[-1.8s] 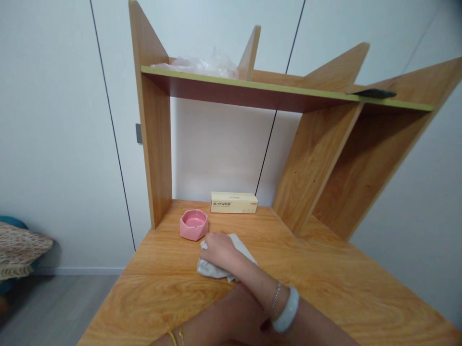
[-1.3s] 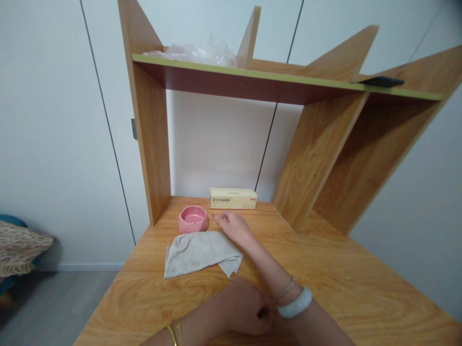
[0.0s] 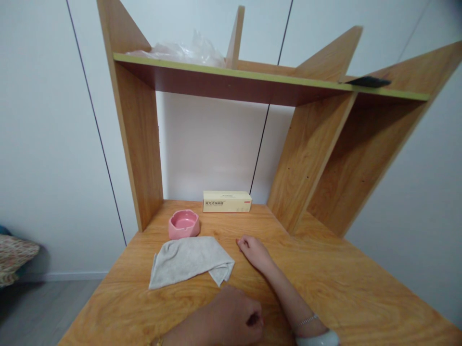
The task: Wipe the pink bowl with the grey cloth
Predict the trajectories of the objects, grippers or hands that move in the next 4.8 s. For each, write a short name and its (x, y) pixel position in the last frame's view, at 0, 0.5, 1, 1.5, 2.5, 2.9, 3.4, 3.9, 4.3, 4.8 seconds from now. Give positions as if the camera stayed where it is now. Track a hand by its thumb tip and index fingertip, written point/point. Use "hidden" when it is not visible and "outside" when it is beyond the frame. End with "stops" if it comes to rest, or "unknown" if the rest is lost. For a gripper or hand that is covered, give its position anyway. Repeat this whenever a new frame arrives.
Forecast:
right hand: (239, 240)/(240, 251) (239, 240)/(240, 251) (238, 240)/(240, 251) (238, 240)/(240, 251) (239, 239)/(240, 250) (240, 240)/(241, 250) (239, 239)/(241, 250) (239, 240)/(240, 250) (239, 240)/(241, 251) (224, 255)/(230, 261)

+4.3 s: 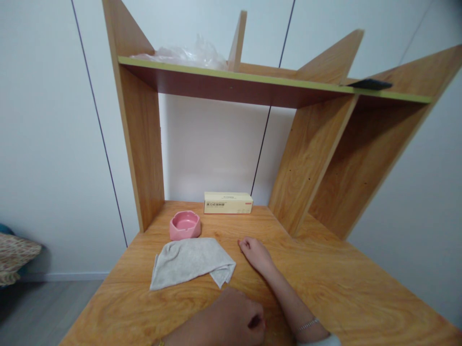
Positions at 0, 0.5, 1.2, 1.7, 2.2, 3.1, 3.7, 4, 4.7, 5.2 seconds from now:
pink faceted bowl: (185, 226) (185, 226) (186, 223) (186, 227) (198, 233) (228, 245) (227, 242) (228, 238) (227, 237) (222, 240)
grey cloth: (193, 260) (193, 260) (252, 257) (269, 257) (263, 255) (270, 258) stops
left hand: (258, 324)/(257, 330) (255, 330)/(254, 333) (197, 225)/(196, 223) (180, 224)/(176, 223) unknown
right hand: (240, 241)/(242, 252) (225, 257)/(232, 263) (261, 245)/(264, 244) (238, 238)/(239, 244) (238, 230)/(240, 228) (239, 236)/(240, 227) (238, 238)/(240, 228) (240, 236)/(240, 230) (240, 236)/(238, 234) (236, 235)/(240, 225)

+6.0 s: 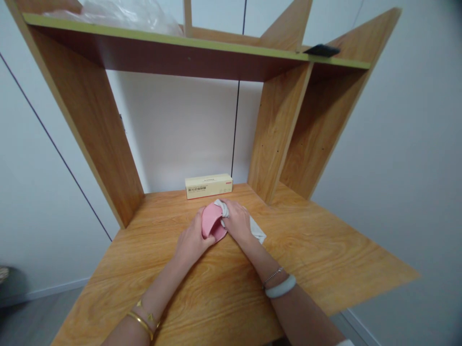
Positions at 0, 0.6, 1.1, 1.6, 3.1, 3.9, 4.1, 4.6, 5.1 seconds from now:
pink faceted bowl: (214, 221) (207, 215) (210, 216) (207, 220) (210, 223) (204, 218) (194, 214) (185, 211) hidden
grey cloth: (252, 227) (247, 226) (249, 225) (250, 226) (251, 224) (247, 221) (229, 228) (227, 265) (223, 259)
left hand: (212, 235)/(205, 209) (208, 229)/(200, 214) (213, 228)/(199, 207) (206, 230)/(202, 214) (207, 234)/(203, 208) (204, 228)/(199, 216) (192, 220)/(190, 222) (184, 215)/(182, 226) (196, 215)/(199, 219)
right hand: (224, 214)/(220, 203) (220, 213)/(217, 208) (224, 214)/(222, 209) (223, 215)/(219, 204) (221, 218)/(217, 204) (217, 213)/(213, 203) (217, 211)/(221, 209) (208, 247)/(220, 243) unknown

